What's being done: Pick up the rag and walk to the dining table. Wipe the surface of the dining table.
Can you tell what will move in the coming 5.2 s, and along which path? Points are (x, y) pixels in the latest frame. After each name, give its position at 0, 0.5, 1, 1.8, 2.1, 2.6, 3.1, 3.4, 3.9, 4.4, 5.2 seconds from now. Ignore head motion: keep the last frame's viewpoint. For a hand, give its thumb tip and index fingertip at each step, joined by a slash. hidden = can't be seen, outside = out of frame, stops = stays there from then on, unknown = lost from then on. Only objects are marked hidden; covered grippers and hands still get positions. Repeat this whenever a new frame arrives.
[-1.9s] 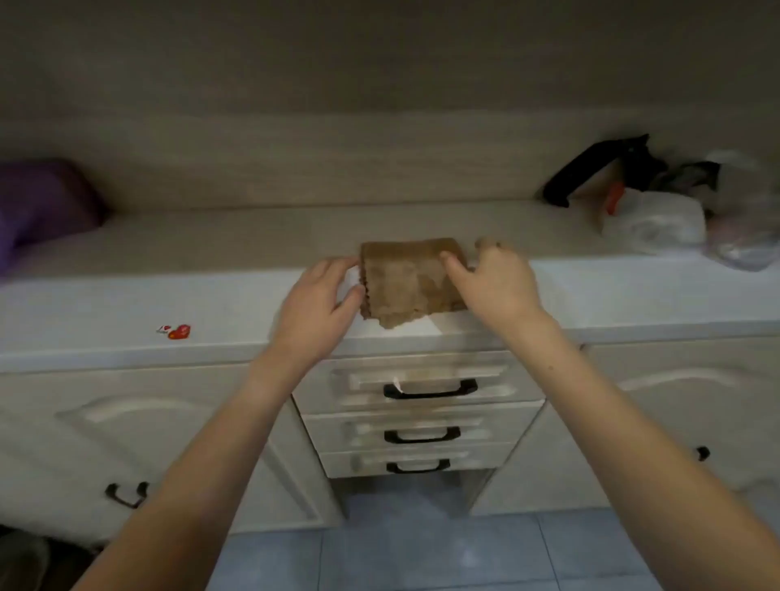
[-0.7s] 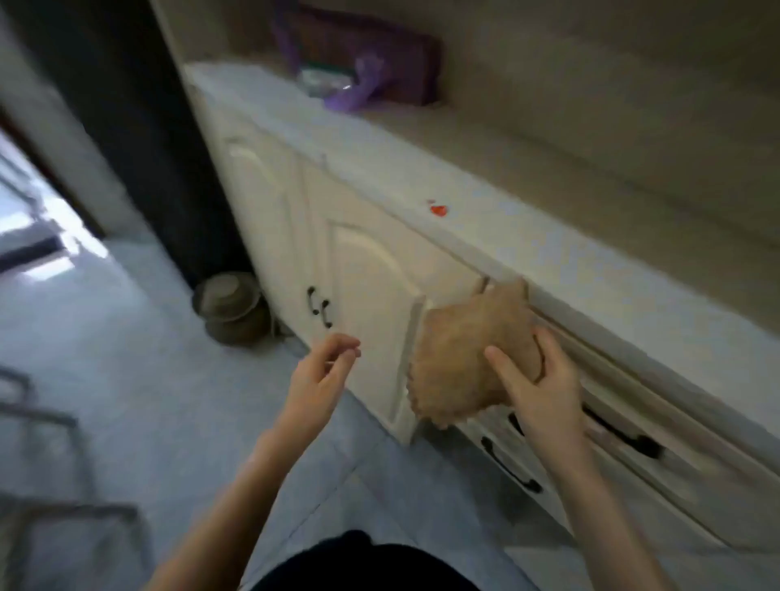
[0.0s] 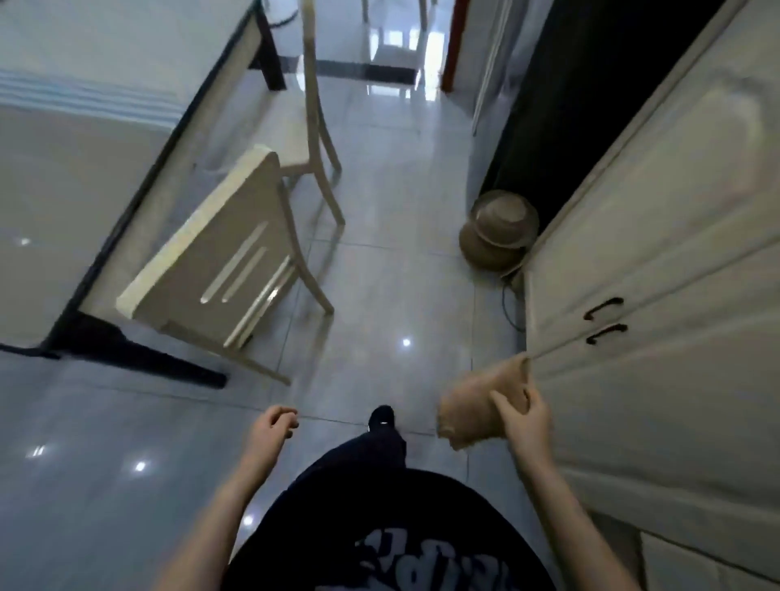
brown rag: (481, 401) (518, 264) (486, 115) outside outside outside outside outside outside outside outside
left hand: (291, 422)/(299, 423) (352, 246)/(359, 249) (346, 164)/(353, 163) (379, 4)/(383, 6) outside outside outside outside outside outside outside/(190, 21)
right hand: (491, 396)/(498, 388) (530, 253)/(539, 250) (493, 107)/(497, 105) outside outside outside outside outside outside outside outside

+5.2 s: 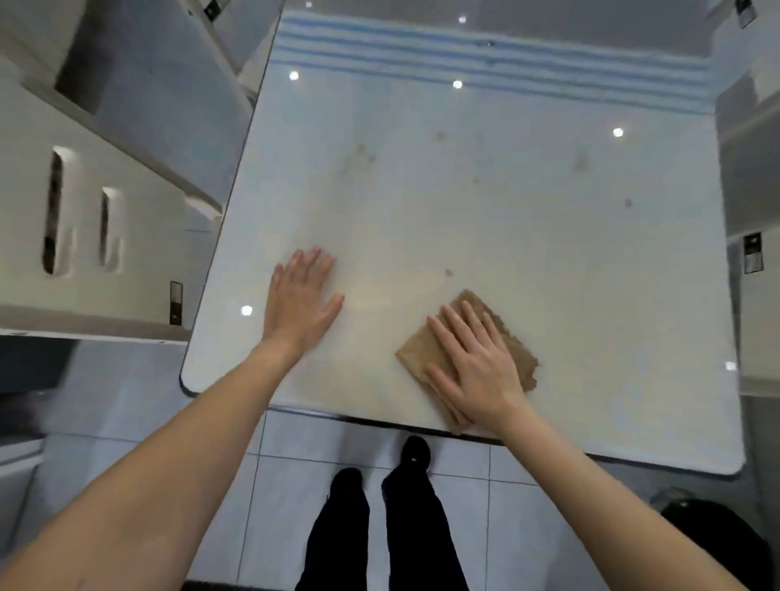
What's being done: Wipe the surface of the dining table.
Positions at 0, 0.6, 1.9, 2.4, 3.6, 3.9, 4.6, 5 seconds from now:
brown rag: (467, 359) (453, 178) (351, 104) (481, 94) (522, 374) (560, 301) (676, 356) (633, 168)
left hand: (340, 296)/(327, 263) (329, 292)/(325, 258) (332, 301)/(329, 261) (331, 298)/(328, 258) (331, 294)/(327, 263) (330, 295)/(327, 262) (501, 238)/(500, 205) (500, 237)/(501, 205)
right hand: (428, 363)/(434, 319) (414, 173)/(433, 147) (313, 95)/(330, 71) (445, 83)/(462, 62) (483, 370)/(491, 330) (526, 274)/(548, 257) (638, 334)/(655, 308) (597, 154)/(613, 132)

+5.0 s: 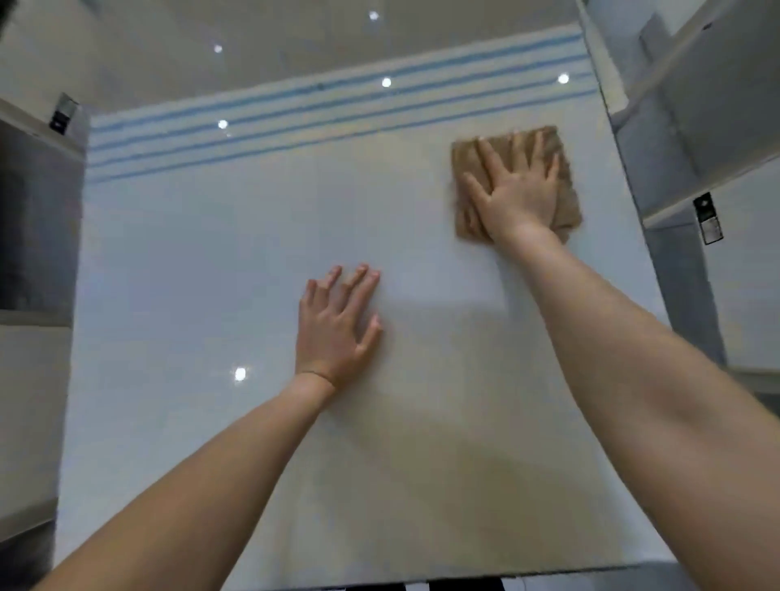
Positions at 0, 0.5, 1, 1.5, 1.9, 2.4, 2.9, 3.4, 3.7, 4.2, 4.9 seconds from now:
brown rag: (516, 185) (560, 154) (546, 162) (294, 169) (522, 121) (532, 249) (495, 310) (493, 132) (362, 103) (495, 133) (588, 241)
right hand: (468, 182)/(483, 148) (517, 144)/(532, 112) (502, 164)/(507, 129) (250, 180)/(249, 155) (479, 116)/(489, 91) (487, 264)/(483, 227) (451, 324)/(445, 283) (449, 117)/(471, 89) (317, 107)/(326, 75) (452, 141)/(449, 110) (541, 240)/(545, 199)

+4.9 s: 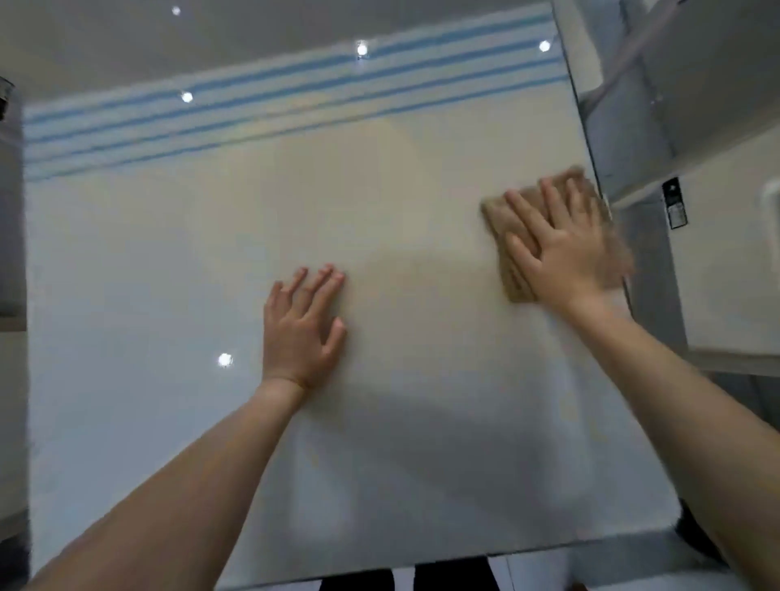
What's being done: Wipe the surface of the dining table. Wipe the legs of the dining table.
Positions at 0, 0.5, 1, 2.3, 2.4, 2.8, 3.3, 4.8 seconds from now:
brown rag: (553, 236) (598, 341) (573, 458) outside outside outside outside (583, 462)
left hand: (337, 319)/(337, 273) (335, 318)/(336, 274) (337, 320)/(339, 274) outside outside outside outside (544, 439)/(552, 422)
right hand: (508, 236)/(512, 193) (556, 332)/(564, 289) (525, 449)/(530, 403) outside outside outside outside (604, 487)/(642, 485)

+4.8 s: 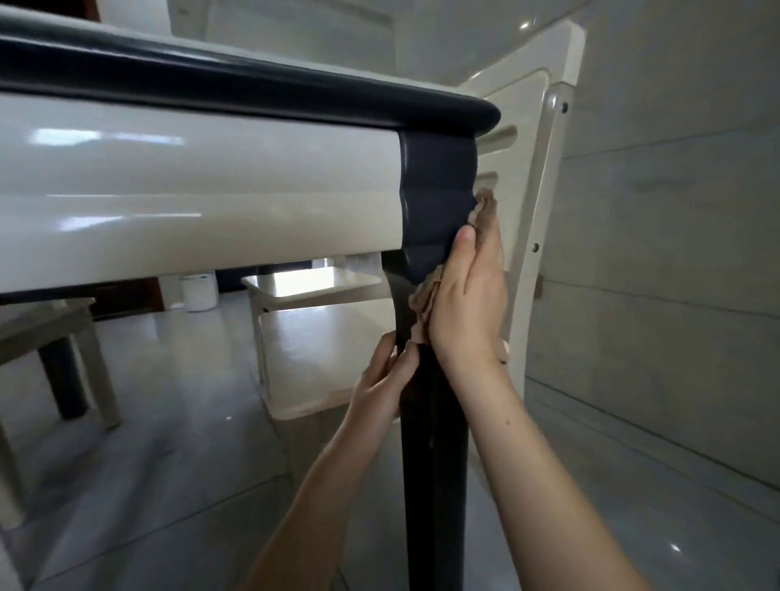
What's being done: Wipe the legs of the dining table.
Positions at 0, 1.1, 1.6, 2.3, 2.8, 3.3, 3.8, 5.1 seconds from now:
brown rag: (451, 268) (450, 406) (450, 492) (456, 418) (455, 538) outside (454, 305) outside
left hand: (423, 343)/(425, 335) (419, 348)/(428, 334) (419, 349)/(430, 336) (420, 348)/(426, 332) (427, 369)/(422, 338) (429, 369)/(420, 334) (434, 370)/(420, 326) (401, 403)/(401, 385)
right hand: (472, 229)/(492, 196) (468, 375)/(477, 337) (449, 453)/(476, 405) (445, 401)/(478, 359) (472, 527)/(461, 514) (463, 563)/(445, 555) (460, 265)/(491, 223) (480, 581)/(466, 556)

